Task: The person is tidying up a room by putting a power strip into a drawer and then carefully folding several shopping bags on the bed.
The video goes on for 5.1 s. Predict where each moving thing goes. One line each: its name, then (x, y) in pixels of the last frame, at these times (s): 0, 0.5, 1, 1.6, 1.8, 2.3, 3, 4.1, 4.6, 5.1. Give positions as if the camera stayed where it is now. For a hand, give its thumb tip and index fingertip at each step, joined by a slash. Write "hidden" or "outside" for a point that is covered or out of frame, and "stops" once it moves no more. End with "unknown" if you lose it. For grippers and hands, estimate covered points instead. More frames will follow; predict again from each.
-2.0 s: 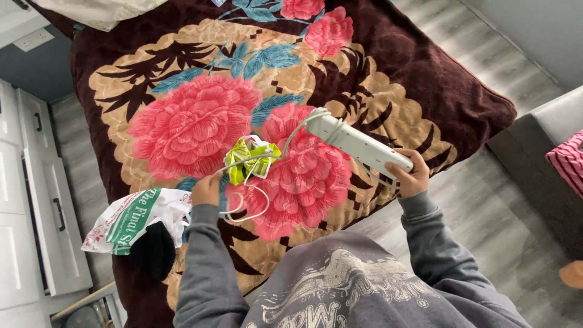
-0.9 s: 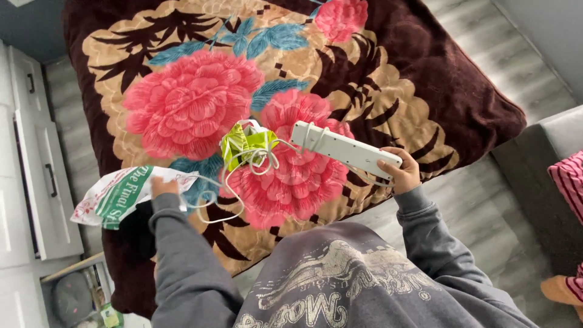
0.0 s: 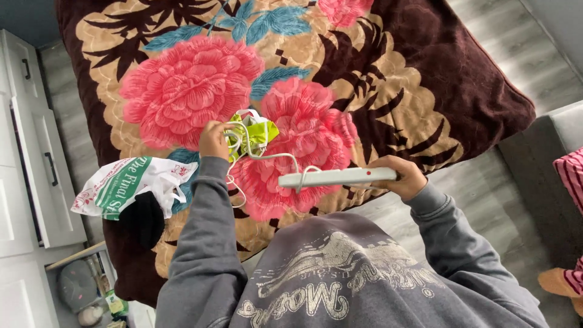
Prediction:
white power strip with cord: (337, 177) (378, 172) (461, 69) (462, 36) (367, 47) (314, 75) (314, 83) (307, 81) (301, 67) (306, 79)
left hand: (222, 130)/(234, 127) (155, 159)/(170, 160) (155, 206)/(143, 208) (107, 293)/(102, 291) (168, 265)/(168, 266) (292, 199)/(287, 196) (302, 214)/(308, 202) (290, 247)/(288, 236) (285, 174)/(275, 154) (294, 168)/(284, 166)
right hand: (368, 183)/(367, 165) (418, 175)/(421, 155) (469, 114)/(480, 110) (461, 69)/(477, 59) (388, 72)/(390, 58) (281, 213)/(272, 197) (451, 106)/(454, 80) (312, 158)/(312, 157) (320, 146)/(320, 153) (353, 142)/(344, 151)

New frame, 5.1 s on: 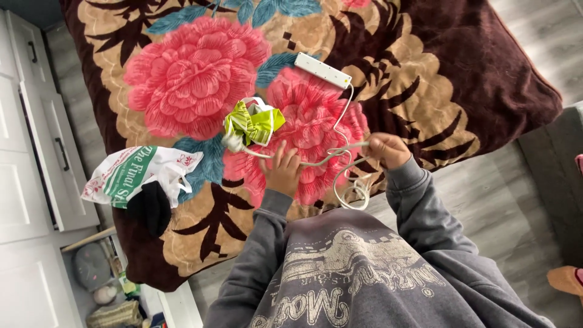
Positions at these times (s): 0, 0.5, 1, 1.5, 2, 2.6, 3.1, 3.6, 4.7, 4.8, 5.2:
left hand: (308, 164)/(297, 162) (314, 182)/(321, 189) (307, 177)/(304, 183) (297, 177)/(307, 194) (286, 149)/(296, 164) (276, 147)/(287, 163) (235, 149)/(249, 162) (212, 158)/(233, 160) (287, 172)/(297, 186) (288, 173)/(296, 188) (278, 173)/(285, 187)
right hand: (371, 140)/(361, 149) (311, 169)/(311, 155) (307, 194)/(309, 189) (317, 167)/(314, 164) (300, 140)/(297, 140) (290, 137)/(282, 139) (297, 155)/(291, 156) (309, 175)/(312, 169) (314, 141)/(305, 148) (312, 140)/(305, 147) (297, 147)/(295, 152)

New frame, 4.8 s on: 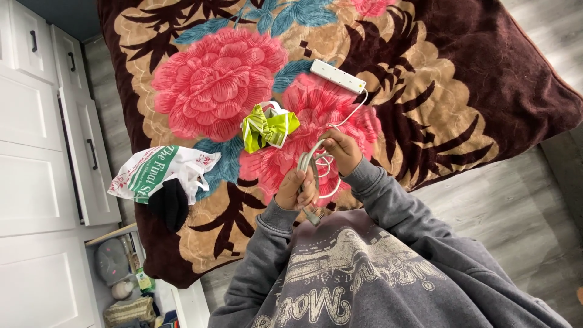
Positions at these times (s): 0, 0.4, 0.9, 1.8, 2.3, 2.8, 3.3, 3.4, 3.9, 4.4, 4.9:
left hand: (301, 169)/(308, 184) (291, 169)/(298, 183) (302, 169)/(306, 183) (225, 163)/(241, 173) (258, 156)/(271, 165) (299, 167)/(307, 179) (309, 173)/(323, 190) (308, 174)/(319, 190) (276, 162)/(285, 167) (237, 157)/(247, 159) (261, 149)/(263, 145)
right hand: (324, 138)/(317, 145) (310, 146)/(308, 152) (315, 131)/(317, 131) (305, 173)/(304, 173) (318, 201)/(318, 195) (334, 151)/(325, 156) (325, 128)/(319, 134) (323, 128)/(316, 134) (310, 155)/(307, 157) (299, 167)/(299, 168) (306, 182)/(311, 179)

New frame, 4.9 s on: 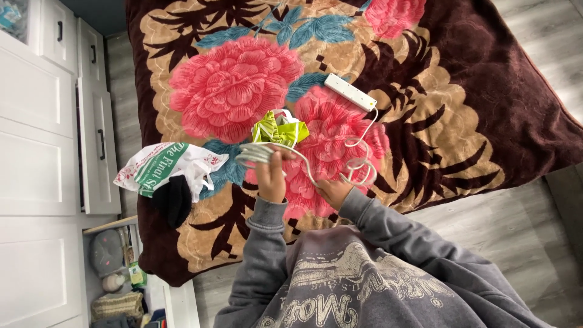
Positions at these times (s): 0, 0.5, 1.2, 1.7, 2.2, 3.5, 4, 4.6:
left hand: (277, 153)/(280, 149) (323, 183)/(328, 193) (313, 182)/(327, 176) (334, 199)/(342, 201) (277, 163)/(283, 182) (186, 182)/(200, 195) (229, 175)/(239, 190) (225, 175)/(240, 188)
right hand: (315, 191)/(320, 188) (338, 165)/(333, 164) (315, 185)/(314, 165) (303, 164)/(308, 166) (313, 169)/(302, 166) (425, 141)/(429, 142) (395, 137)/(409, 139) (286, 218)/(288, 206)

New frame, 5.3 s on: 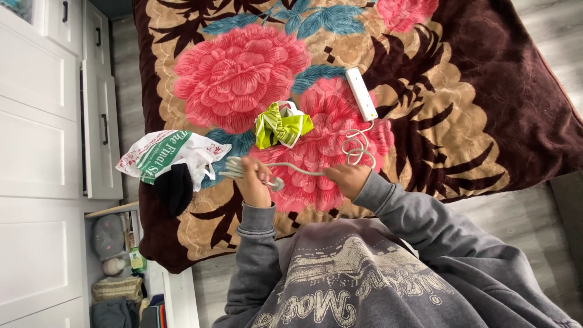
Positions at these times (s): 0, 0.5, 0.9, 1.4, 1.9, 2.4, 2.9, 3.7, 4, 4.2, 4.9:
white power strip with cord: (362, 94) (364, 95) (366, 95) (367, 93) (363, 99) (365, 101) (366, 102) (363, 109) (362, 112) (362, 110) (358, 127)
left hand: (240, 160)/(256, 171) (308, 170)/(316, 195) (300, 185)/(317, 204) (248, 181)/(263, 202) (244, 161)/(261, 167) (261, 153)/(275, 168) (301, 159)/(308, 174) (318, 210)/(320, 210) (319, 179)/(316, 196) (306, 185)/(308, 200) (242, 177)/(262, 184)
right hand: (333, 175)/(326, 175) (321, 178)/(326, 173) (317, 166)/(316, 163) (310, 170)/(310, 168) (326, 171)/(327, 169) (322, 177)/(316, 171) (319, 179)/(309, 183) (322, 190)/(298, 178) (308, 171)/(309, 159) (301, 172)/(301, 168) (326, 175)/(326, 172)

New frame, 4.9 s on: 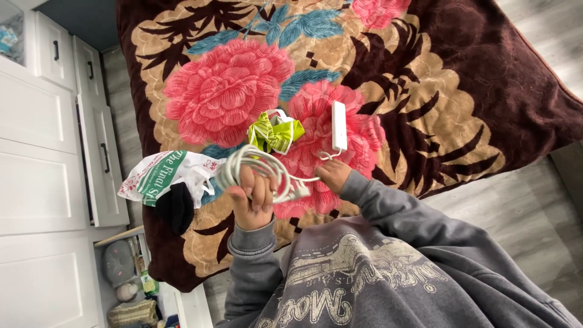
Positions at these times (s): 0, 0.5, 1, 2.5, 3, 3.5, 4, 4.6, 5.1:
white power strip with cord: (339, 126) (339, 137) (330, 145) (335, 160) (310, 195) (361, 142) (342, 168) (322, 181) (322, 169)
left hand: (226, 187)/(248, 192) (277, 173)/(277, 181) (298, 198)/(321, 190) (310, 179)/(309, 200) (236, 182)/(251, 196) (254, 174)/(254, 182) (304, 184)/(315, 187) (301, 208)/(307, 214) (255, 206)/(263, 210)
right hand: (317, 176)/(317, 174) (320, 177)/(322, 173) (298, 169)/(290, 155) (282, 174)/(290, 174) (316, 183)/(316, 182) (344, 156)/(342, 152) (335, 145)/(331, 141) (326, 160)/(308, 161) (325, 186)/(309, 164)

